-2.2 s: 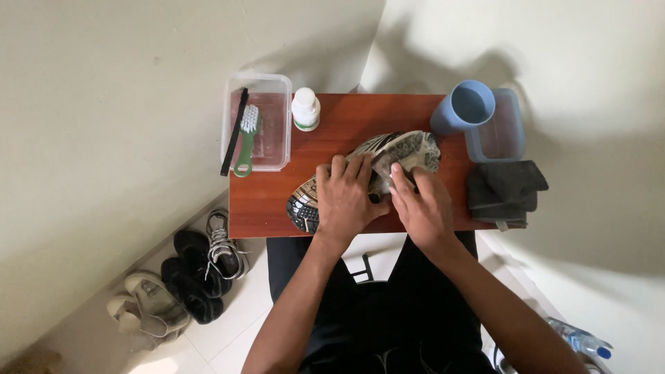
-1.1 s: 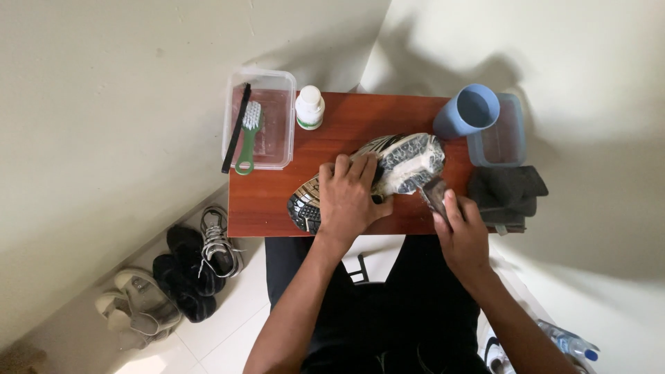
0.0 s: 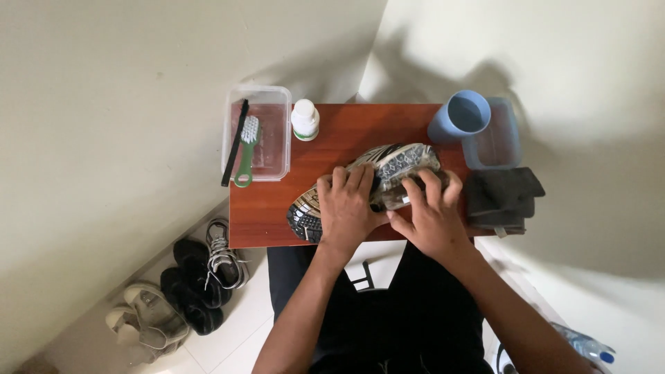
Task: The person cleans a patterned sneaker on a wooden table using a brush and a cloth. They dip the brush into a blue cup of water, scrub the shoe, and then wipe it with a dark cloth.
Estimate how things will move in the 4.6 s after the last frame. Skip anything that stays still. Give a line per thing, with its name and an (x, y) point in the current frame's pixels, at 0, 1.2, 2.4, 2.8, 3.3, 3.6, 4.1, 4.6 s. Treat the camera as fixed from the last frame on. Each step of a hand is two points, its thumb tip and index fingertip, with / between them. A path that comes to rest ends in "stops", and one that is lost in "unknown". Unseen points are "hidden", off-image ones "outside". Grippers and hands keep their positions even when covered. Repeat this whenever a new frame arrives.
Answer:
brown wooden scrub brush: (410, 192) (409, 186) (406, 188) (423, 176) (412, 186) (410, 181) (406, 189) (429, 180)
left hand: (389, 210)/(370, 167) (374, 205)/(368, 168) (375, 217)/(369, 171) stops
right hand: (392, 211)/(405, 183) (371, 207)/(393, 180) (369, 213)/(390, 181) (389, 187)/(414, 162) (383, 199)/(404, 174) (383, 194)/(406, 172) (376, 210)/(392, 172) (396, 188)/(427, 168)

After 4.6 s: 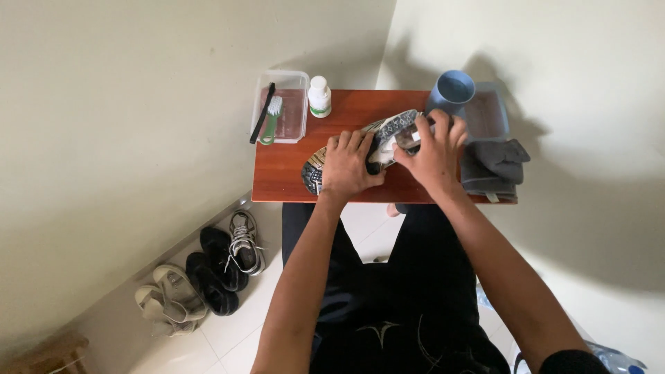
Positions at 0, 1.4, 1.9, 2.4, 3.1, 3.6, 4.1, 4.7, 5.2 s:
brown wooden scrub brush: (421, 134) (415, 135) (417, 136) (413, 138) (408, 144) (416, 132) (422, 133) (421, 118) (414, 107)
right hand: (394, 144)/(418, 122) (384, 147)/(411, 125) (388, 148)/(411, 126) (386, 155)/(406, 129) (383, 157)/(402, 135) (390, 144)/(411, 122) (394, 141)/(417, 122) (395, 133)/(417, 109) (386, 120)/(408, 99)

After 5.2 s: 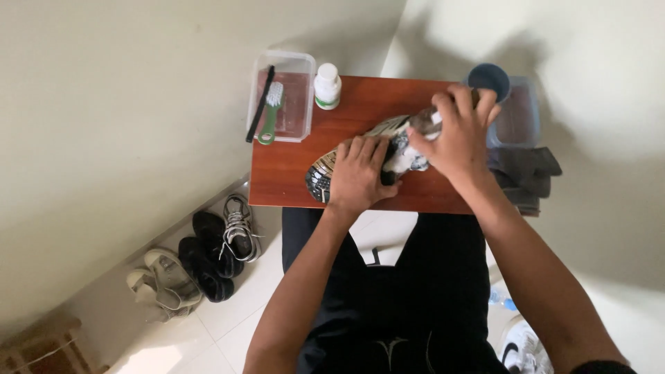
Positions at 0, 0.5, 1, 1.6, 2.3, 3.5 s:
brown wooden scrub brush: (442, 115) (474, 129) (475, 154) (484, 141) (395, 101) (351, 95)
left hand: (396, 181)/(386, 139) (398, 182)/(386, 141) (399, 181)/(387, 140) (416, 184)/(401, 141) (405, 147)/(371, 112) (334, 128)/(339, 117)
right hand: (407, 128)/(436, 105) (435, 137)/(469, 117) (439, 164)/(469, 143) (505, 139)/(493, 128) (409, 94)/(383, 106) (349, 110)/(357, 112)

